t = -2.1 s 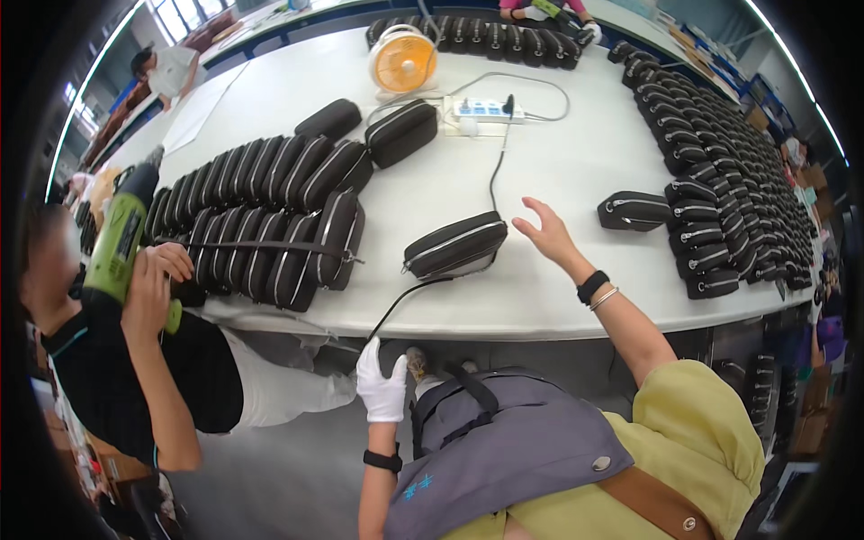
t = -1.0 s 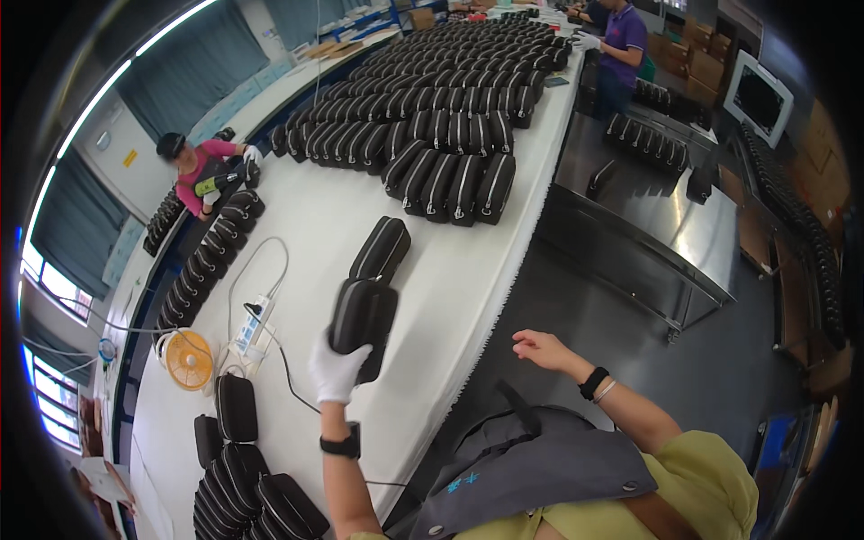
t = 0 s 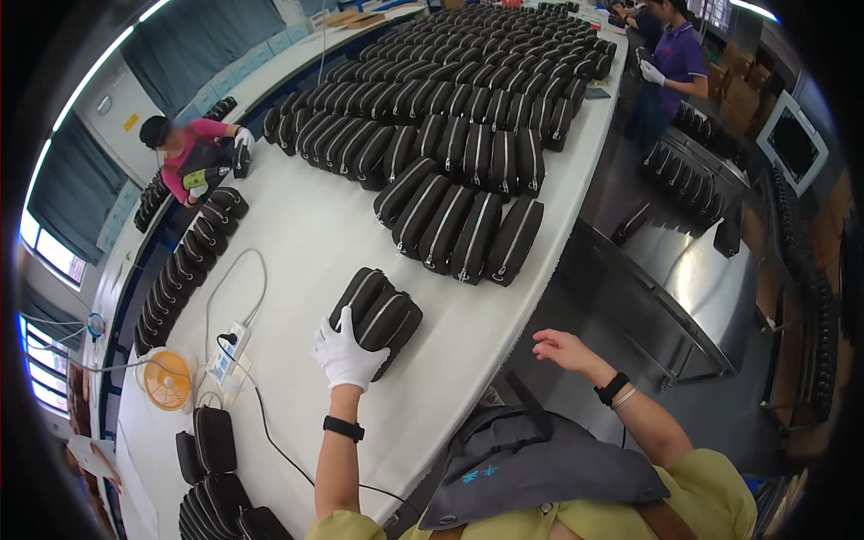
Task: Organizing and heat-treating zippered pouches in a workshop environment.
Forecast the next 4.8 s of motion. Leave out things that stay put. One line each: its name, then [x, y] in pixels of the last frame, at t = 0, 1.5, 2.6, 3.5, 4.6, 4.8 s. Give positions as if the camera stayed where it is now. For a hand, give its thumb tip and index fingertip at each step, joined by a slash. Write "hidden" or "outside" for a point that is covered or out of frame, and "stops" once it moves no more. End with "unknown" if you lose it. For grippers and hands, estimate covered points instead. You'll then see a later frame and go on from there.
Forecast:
black zippered pouch: [387, 331] [330, 288] [323, 229] [320, 247] [348, 215] [352, 223]
black zippered pouch: [356, 298] [302, 269] [294, 224] [292, 227] [328, 191] [324, 201]
row of five black zippered pouches: [456, 228] [456, 228] [451, 211] [462, 258] [441, 244] [441, 244]
left hand: [383, 354]/[343, 310] [322, 338]/[282, 296] [408, 206]/[388, 191] [315, 264]/[273, 237] [353, 205]/[320, 195] [334, 212]/[316, 221]
right hand: [538, 347]/[535, 339] [548, 265]/[547, 269] [545, 264]/[546, 271] [544, 287]/[538, 282] [533, 257]/[527, 249] [533, 261]/[526, 254]

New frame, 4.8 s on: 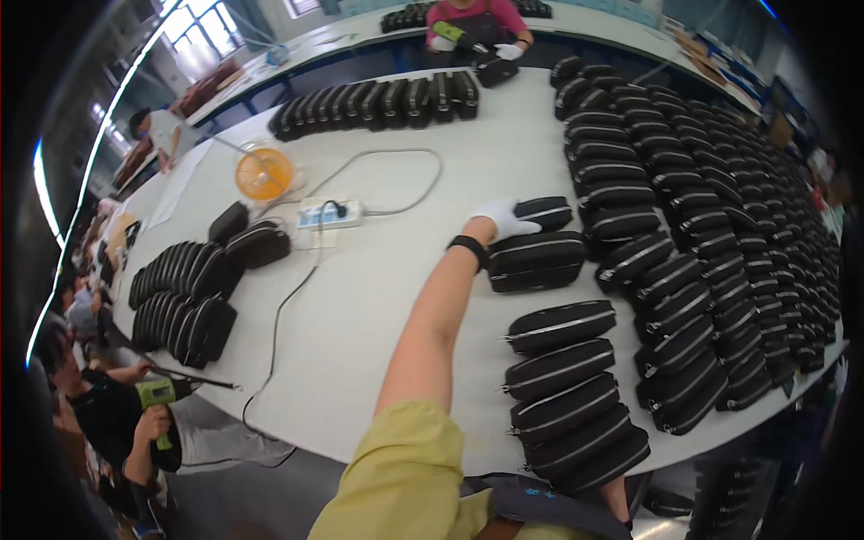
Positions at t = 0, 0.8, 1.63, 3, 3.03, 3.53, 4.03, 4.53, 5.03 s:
black zippered pouch: [540, 213] [564, 254] [530, 226] stops
left hand: [537, 231]/[517, 212] [550, 273]/[550, 240] [510, 360]/[488, 341] outside outside [335, 523]/[341, 523] [284, 502]/[292, 503] [268, 494]/[277, 496] [267, 484]/[275, 485]
right hand: [595, 454]/[601, 442] [597, 443]/[602, 430] [596, 411]/[586, 411] [350, 423]/[355, 425] [348, 417]/[353, 418] [346, 373]/[353, 358] [344, 395]/[354, 383] [359, 403]/[371, 393] [366, 403]/[378, 391]

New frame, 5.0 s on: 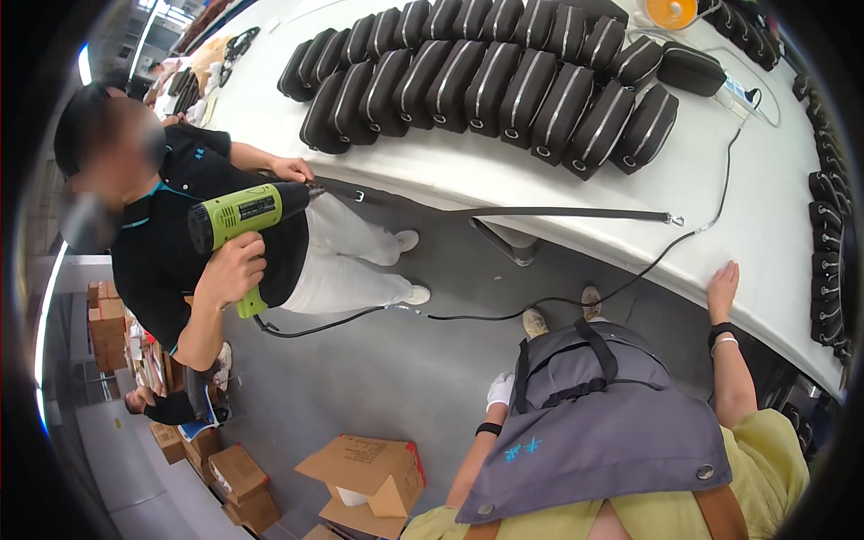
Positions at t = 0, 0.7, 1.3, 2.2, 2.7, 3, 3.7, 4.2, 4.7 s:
dark strap with metal clasp: [486, 211] [486, 211] [486, 211] [479, 219] [539, 283] [537, 265] [512, 289] [513, 297] [503, 299]
left hand: [512, 372]/[511, 372] [508, 363]/[505, 359] [512, 364]/[508, 362] [510, 382]/[506, 380] [555, 346]/[553, 336] [636, 347]/[626, 303] [672, 351]/[672, 340] [669, 369]/[670, 353] [673, 385]/[672, 376]
right hand: [720, 269]/[731, 260] [715, 288]/[727, 274] [721, 291]/[728, 281] [668, 227]/[669, 217] [724, 342]/[722, 339] [725, 363]/[718, 358] [692, 384]/[682, 372] [679, 380]/[670, 391] [669, 392]/[657, 398]

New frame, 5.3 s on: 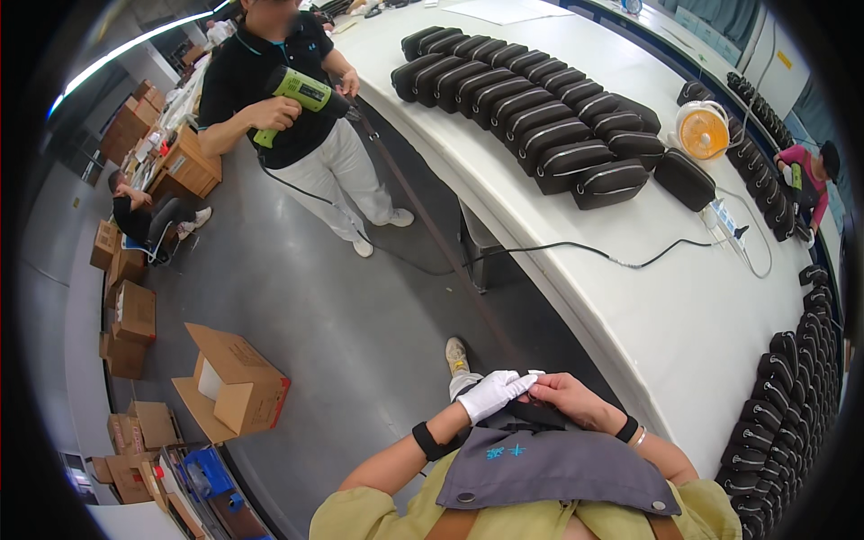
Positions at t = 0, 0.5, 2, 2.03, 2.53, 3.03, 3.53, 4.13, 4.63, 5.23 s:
dark strap with metal clasp: [436, 236] [438, 241] [437, 257] [436, 257] [418, 237] [410, 225] [411, 221] [423, 225] stops
left hand: [533, 379]/[531, 389] [530, 383]/[537, 381] [510, 400]/[520, 398] [509, 400]/[519, 398] [502, 407]/[510, 406] [505, 393]/[512, 393] stops
right hand: [530, 389]/[516, 390] [528, 392]/[513, 392] [516, 424]/[510, 414] [519, 424]/[514, 415] [516, 446]/[516, 438] [523, 438]/[522, 427] [531, 439]/[529, 429] stops

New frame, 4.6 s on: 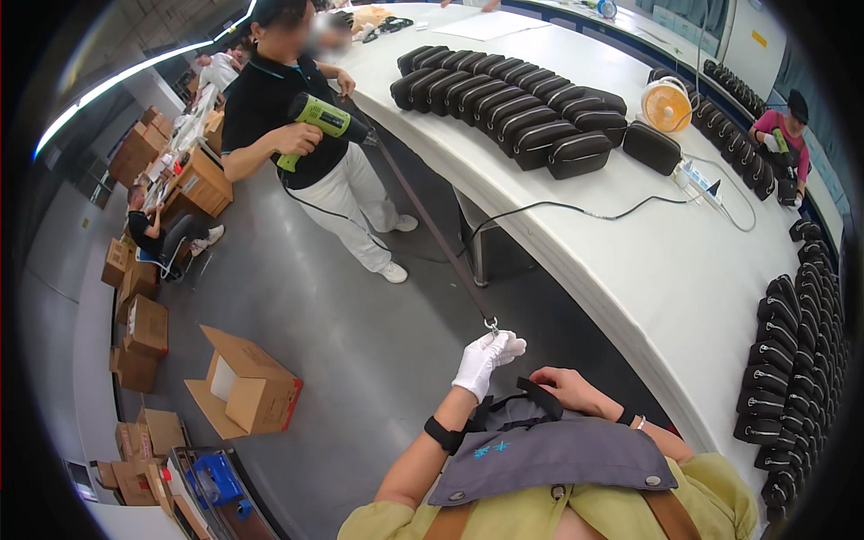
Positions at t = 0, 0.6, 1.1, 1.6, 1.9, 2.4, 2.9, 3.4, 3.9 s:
left hand: [504, 334]/[513, 335] [501, 335]/[510, 335] [497, 338]/[506, 338] [492, 340]/[501, 340] stops

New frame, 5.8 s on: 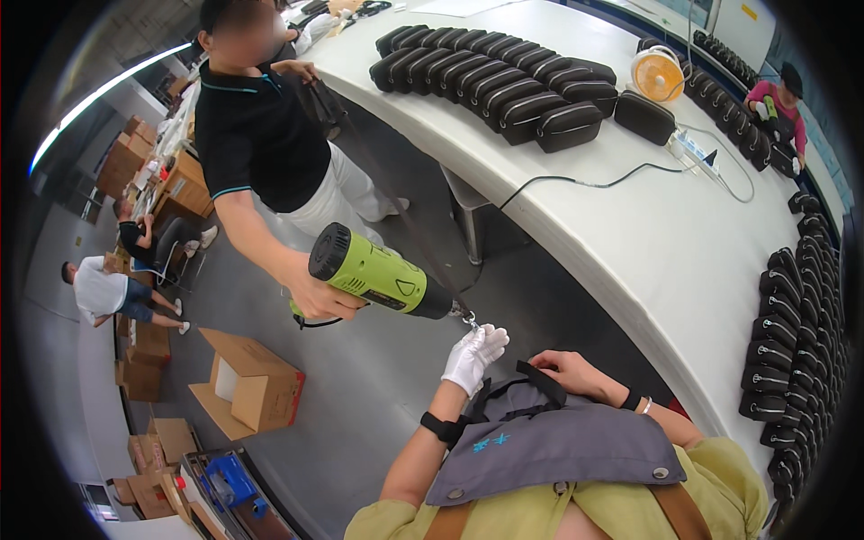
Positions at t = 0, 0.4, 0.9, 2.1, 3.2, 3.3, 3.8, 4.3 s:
dark strap with metal clasp: hidden [399, 204] [396, 204] [453, 94] hidden hidden hidden hidden
green heat gun: [378, 275] [378, 275] [378, 275] [378, 275] [480, 156] [488, 151] [576, 146] [689, 223]

